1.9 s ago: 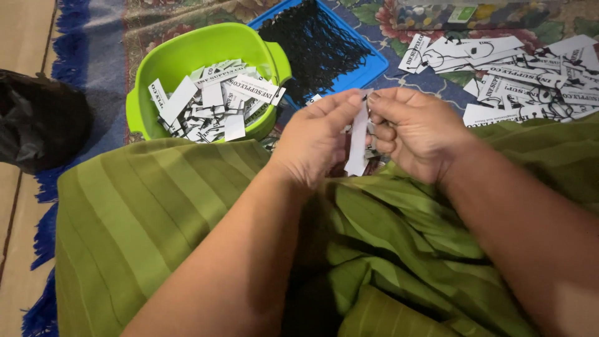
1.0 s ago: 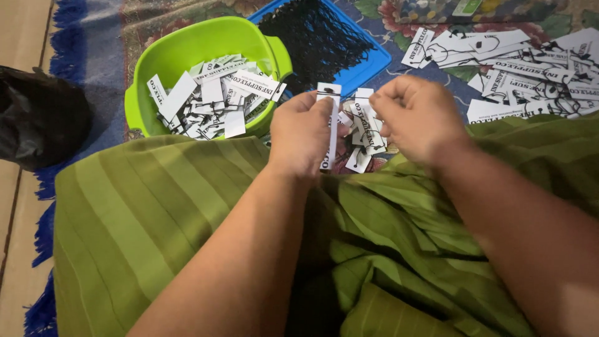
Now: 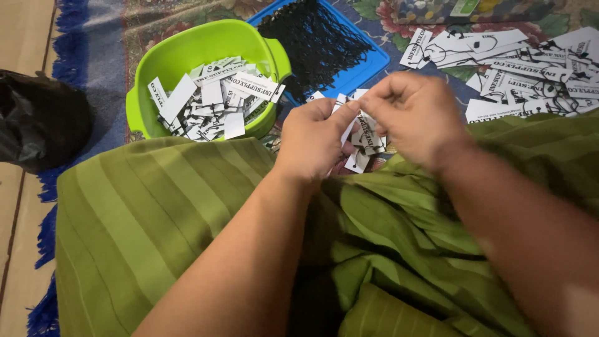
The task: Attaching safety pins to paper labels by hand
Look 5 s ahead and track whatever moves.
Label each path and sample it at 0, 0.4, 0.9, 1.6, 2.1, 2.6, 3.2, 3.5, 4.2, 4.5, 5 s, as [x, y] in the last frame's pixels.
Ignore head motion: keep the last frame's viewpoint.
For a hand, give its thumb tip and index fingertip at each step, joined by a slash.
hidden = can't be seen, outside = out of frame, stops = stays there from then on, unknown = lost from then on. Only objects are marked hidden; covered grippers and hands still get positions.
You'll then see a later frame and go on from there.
white paper label with black string: [339, 126] [333, 153] [325, 127] [265, 107] [221, 92] stops
white paper label with black string: hidden hidden hidden hidden [366, 106] [368, 123] [344, 100] [346, 102] [348, 103] [358, 112] [358, 125]
left hand: [354, 104]/[351, 116] [337, 108]/[338, 122] [316, 93]/[321, 97] [196, 74]/[158, 88] [340, 120]/[344, 96] [349, 133]/[353, 107] [333, 103]/[339, 96] [336, 108]/[341, 102] [332, 107]/[340, 95] [343, 117]/[353, 94] [368, 105]/[376, 108]
right hand: [368, 102]/[368, 107] [350, 123]/[349, 127] [357, 118]/[348, 106] [372, 154]/[372, 143] [398, 112]/[379, 84] [381, 95]/[373, 66] [368, 100]/[357, 83] [369, 104]/[364, 99] [389, 100]/[384, 90] [394, 98]/[381, 60] [377, 74]/[362, 98]

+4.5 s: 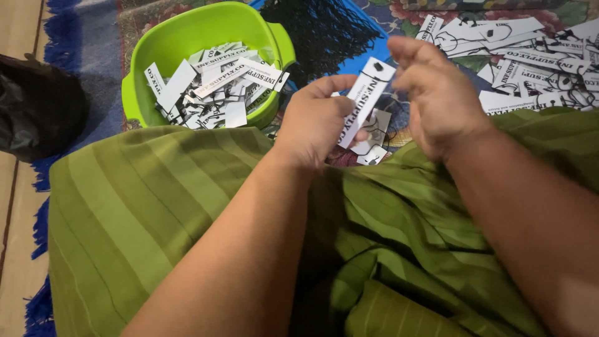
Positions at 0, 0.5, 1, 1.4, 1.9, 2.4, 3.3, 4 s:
white paper label with black string: [363, 103] [363, 117] [361, 109] [351, 114] [341, 103] [350, 132] [331, 112] [342, 132]
left hand: [347, 109]/[358, 84] [374, 95]/[383, 99] [362, 92]/[369, 84] [345, 83]/[349, 88] [335, 96]/[334, 92] [347, 147]/[351, 138] [338, 92]/[340, 91] [340, 140]/[338, 126]
right hand: [402, 89]/[389, 48] [384, 63]/[368, 88] [390, 71]/[389, 75] [386, 76]/[382, 79] [366, 102]/[361, 98] [363, 130]/[364, 129] [378, 102]/[369, 103] [352, 131]/[357, 132]

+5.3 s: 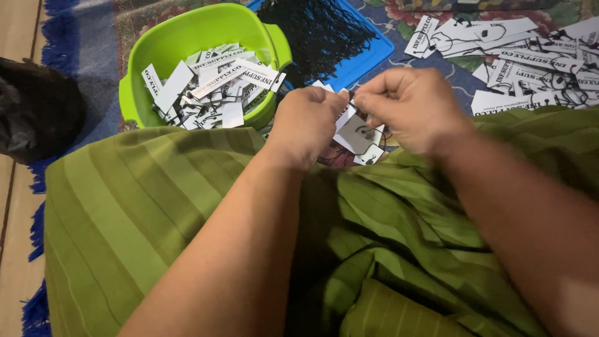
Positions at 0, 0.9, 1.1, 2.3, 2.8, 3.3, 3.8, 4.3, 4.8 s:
white paper label with black string: [343, 117] [263, 83] [207, 60] hidden hidden hidden hidden hidden hidden
white paper label with black string: hidden hidden hidden [345, 112] [353, 82] [337, 87] [358, 101] [336, 99] [344, 106]
left hand: [342, 93]/[342, 105] [235, 66]/[229, 64] [211, 78]/[189, 79] [335, 117]/[346, 103] [330, 102]/[334, 99] [340, 100]/[348, 82] [348, 119]/[363, 79] [329, 102]/[346, 82] [337, 100]/[354, 85]
right hand: [363, 99]/[361, 99] [367, 131]/[360, 123] [356, 160]/[350, 149] [365, 123]/[358, 120] [385, 80]/[386, 55] [372, 90]/[377, 77] [361, 107]/[359, 108] [380, 95]/[375, 80] [384, 96]/[376, 85]

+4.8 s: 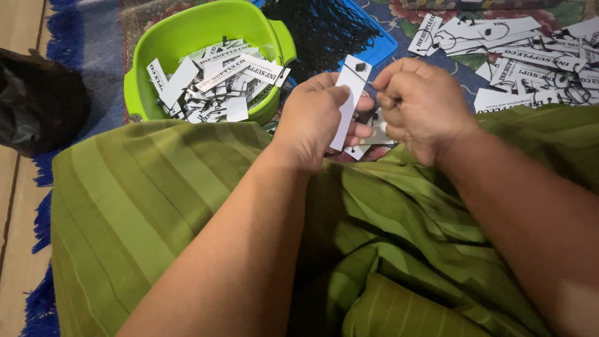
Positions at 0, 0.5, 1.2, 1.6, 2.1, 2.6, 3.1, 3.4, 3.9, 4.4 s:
white paper label with black string: [347, 103] [348, 95] [358, 117] [354, 124] [347, 122] [339, 119] [341, 134] [344, 121] [360, 112] [345, 121]
left hand: [340, 97]/[358, 82] [340, 83]/[359, 73] [361, 80]/[370, 102] [353, 84]/[368, 106] [342, 86]/[339, 85] [334, 80]/[338, 79] [354, 82]/[362, 97] [352, 85]/[353, 94] [363, 76]/[356, 79] [334, 82]/[344, 93]
right hand: [387, 94]/[379, 82] [381, 69]/[381, 72] [368, 85]/[363, 85] [365, 90]/[361, 90] [363, 86]/[364, 94] [362, 97]/[362, 97] [350, 98]/[345, 101] [356, 95]/[358, 93] [372, 81]/[375, 85] [364, 94]/[364, 95]

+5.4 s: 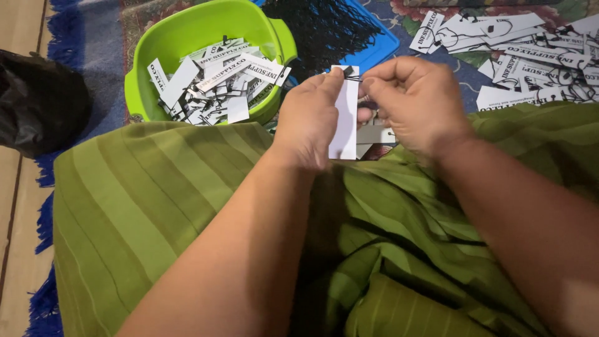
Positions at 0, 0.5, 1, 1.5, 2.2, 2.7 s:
white paper label with black string: [343, 112] [354, 101] [348, 117] [341, 133] [360, 100] [366, 100]
left hand: [335, 72]/[353, 78] [361, 89]/[359, 106] [357, 92]/[358, 116] [342, 90]/[348, 87] [352, 89]/[355, 77] [354, 96]/[350, 102]
right hand: [368, 87]/[364, 83] [375, 88]/[375, 92] [365, 89]/[359, 88] [360, 100]/[360, 101] [374, 87]/[372, 89] [376, 88]/[376, 90]

